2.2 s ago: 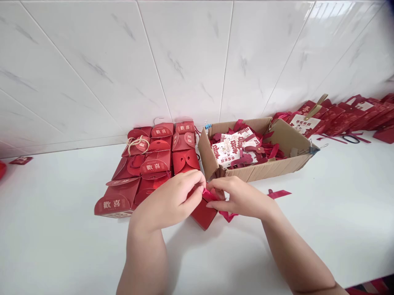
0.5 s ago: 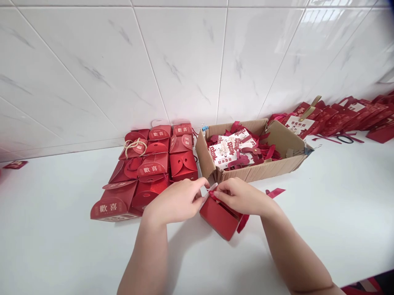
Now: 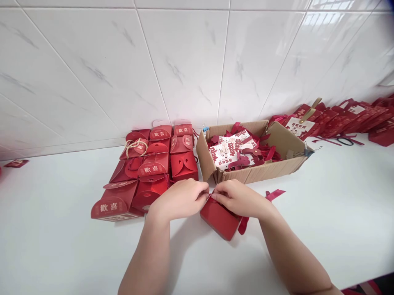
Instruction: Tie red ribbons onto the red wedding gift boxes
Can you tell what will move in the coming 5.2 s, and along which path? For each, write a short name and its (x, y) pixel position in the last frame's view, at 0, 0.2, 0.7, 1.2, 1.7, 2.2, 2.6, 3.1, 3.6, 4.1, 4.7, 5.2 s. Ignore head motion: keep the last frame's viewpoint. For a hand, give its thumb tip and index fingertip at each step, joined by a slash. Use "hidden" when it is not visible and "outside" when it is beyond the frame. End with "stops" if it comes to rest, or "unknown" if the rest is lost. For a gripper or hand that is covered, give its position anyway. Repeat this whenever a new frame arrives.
small square red gift box: (220, 217) (222, 215) (222, 215) (211, 204) (211, 205) (212, 206) (211, 207) (210, 208) (208, 227) (201, 254) (198, 257) (204, 258)
red satin ribbon: (227, 207) (224, 206) (215, 202) (205, 197) (207, 196) (211, 197) (210, 199) (210, 200) (209, 213) (202, 233) (199, 235) (205, 237)
left hand: (205, 194)/(200, 203) (202, 183)/(200, 192) (166, 166)/(172, 168) (156, 169)/(165, 173) (146, 166)/(154, 167) (140, 164)/(146, 161) (133, 162)/(138, 160) (148, 169)/(143, 158) (149, 166)/(139, 170) (151, 180)/(146, 183) (139, 177)/(132, 171) (149, 177)/(141, 171)
right hand: (214, 194)/(222, 205) (219, 190)/(220, 196) (250, 228)/(251, 212) (231, 204)/(231, 200) (251, 192)/(250, 193) (251, 181)/(250, 176) (255, 180)/(257, 174) (264, 184)/(263, 179) (260, 184)/(257, 183) (257, 183)/(253, 181) (234, 183)/(248, 176) (258, 174)/(263, 175)

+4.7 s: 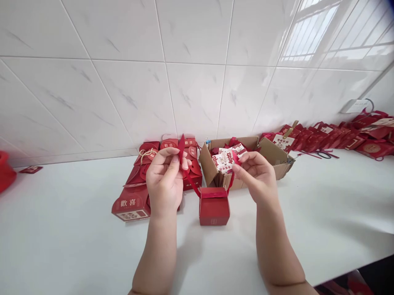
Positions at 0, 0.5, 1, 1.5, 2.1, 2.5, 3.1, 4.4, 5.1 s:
small square red gift box: (214, 206) (216, 208) (216, 208) (215, 209) (220, 218) (230, 229) (221, 229) (218, 221) (219, 218)
red satin ribbon: (214, 195) (217, 197) (218, 197) (218, 198) (222, 206) (232, 216) (223, 216) (221, 209) (223, 207)
left hand: (181, 158)/(178, 155) (185, 160)/(181, 157) (179, 155)/(178, 158) (190, 160)/(184, 158) (199, 166)/(190, 161) (225, 183)/(221, 181) (222, 184)/(218, 184) (209, 170)/(203, 170) (219, 177)/(214, 177)
right hand: (233, 167)/(242, 165) (247, 161)/(251, 163) (252, 162)/(255, 160) (259, 163)/(262, 160) (264, 166)/(268, 164) (252, 182)/(257, 181) (252, 185)/(259, 185) (253, 174)/(260, 173) (251, 174)/(254, 174)

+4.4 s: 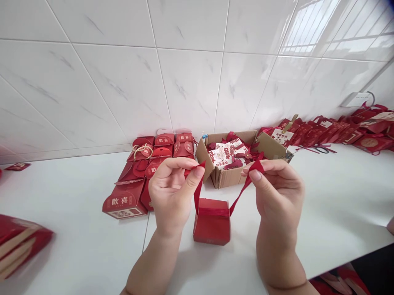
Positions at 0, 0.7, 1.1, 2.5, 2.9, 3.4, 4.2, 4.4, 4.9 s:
small square red gift box: (212, 222) (213, 219) (213, 222) (213, 222) (213, 222) (213, 222) (214, 232) (212, 227) (213, 221)
red satin ribbon: (214, 211) (216, 210) (228, 182) (214, 182) (216, 179) (211, 179) (214, 198) (212, 208) (213, 207)
left hand: (201, 168)/(193, 168) (212, 176)/(206, 176) (230, 192)/(220, 183) (214, 177)/(215, 186) (204, 179)/(218, 183) (210, 178)/(212, 177) (172, 199)/(173, 200) (165, 209)/(163, 212) (164, 217)/(164, 219)
right hand: (251, 172)/(258, 170) (248, 172)/(252, 172) (232, 181)/(226, 180) (226, 181)/(214, 187) (225, 175)/(214, 179) (220, 178)/(210, 179) (261, 193)/(254, 197) (262, 206)/(262, 215) (262, 217)/(268, 226)

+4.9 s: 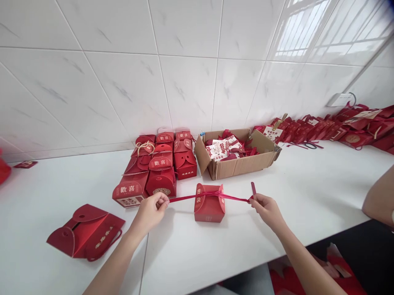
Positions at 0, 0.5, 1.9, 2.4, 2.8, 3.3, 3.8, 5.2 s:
red satin ribbon: (209, 193) (210, 198) (212, 197) (213, 198) (221, 192) (217, 192) (217, 195) (219, 187)
left hand: (166, 202)/(166, 204) (153, 204)/(154, 206) (195, 190)/(194, 201) (192, 197)/(193, 204) (221, 192)/(218, 190) (213, 184)/(211, 185) (195, 211)/(196, 211) (221, 154)/(213, 161)
right hand: (252, 200)/(257, 208) (258, 203)/(264, 211) (228, 194)/(233, 209) (235, 200)/(238, 210) (228, 196)/(220, 191) (220, 192)/(215, 189) (252, 197)/(247, 188) (225, 156)/(215, 164)

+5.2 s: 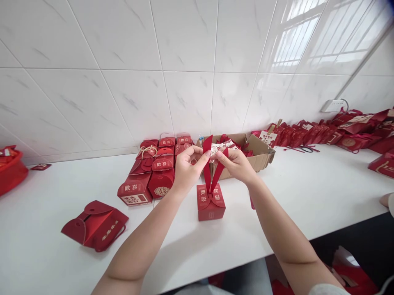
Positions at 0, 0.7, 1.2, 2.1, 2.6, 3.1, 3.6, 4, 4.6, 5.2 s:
red satin ribbon: (211, 180) (216, 190) (216, 190) (211, 193) (199, 193) (197, 193) (207, 192) stops
left hand: (212, 152)/(206, 158) (218, 195)/(217, 188) (217, 197)/(215, 189) (199, 192)/(196, 194) (194, 187)/(198, 189) (186, 189)/(195, 190) (183, 191)/(184, 197) (163, 212)/(168, 209) (160, 193)/(157, 192) (160, 191)/(156, 190)
right hand: (216, 153)/(209, 162) (246, 150)/(244, 171) (255, 156)/(254, 178) (265, 163)/(265, 178) (204, 210)/(200, 186) (206, 210)/(202, 186) (219, 193)/(221, 171) (233, 192)/(232, 210) (243, 186)/(243, 187) (247, 188)/(248, 189)

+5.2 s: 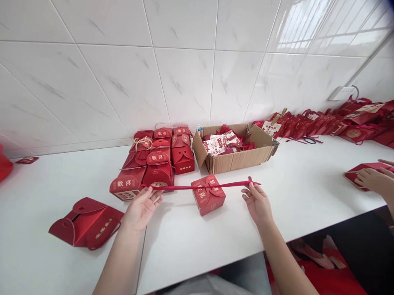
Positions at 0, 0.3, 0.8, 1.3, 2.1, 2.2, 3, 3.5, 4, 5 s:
left hand: (155, 188)/(151, 187) (170, 159)/(168, 162) (210, 147)/(207, 151) (205, 183)/(201, 176) (202, 190)/(199, 195) (202, 190)/(198, 195) (202, 191)/(196, 194) (201, 187)/(202, 187) (207, 190)/(205, 194) (204, 190)/(206, 194)
right hand: (249, 183)/(249, 184) (251, 160)/(250, 159) (223, 149)/(221, 149) (231, 164)/(230, 163) (211, 205)/(205, 178) (211, 205)/(205, 179) (211, 207)/(206, 179) (222, 176)/(219, 171) (215, 188)/(215, 190) (214, 190)/(216, 191)

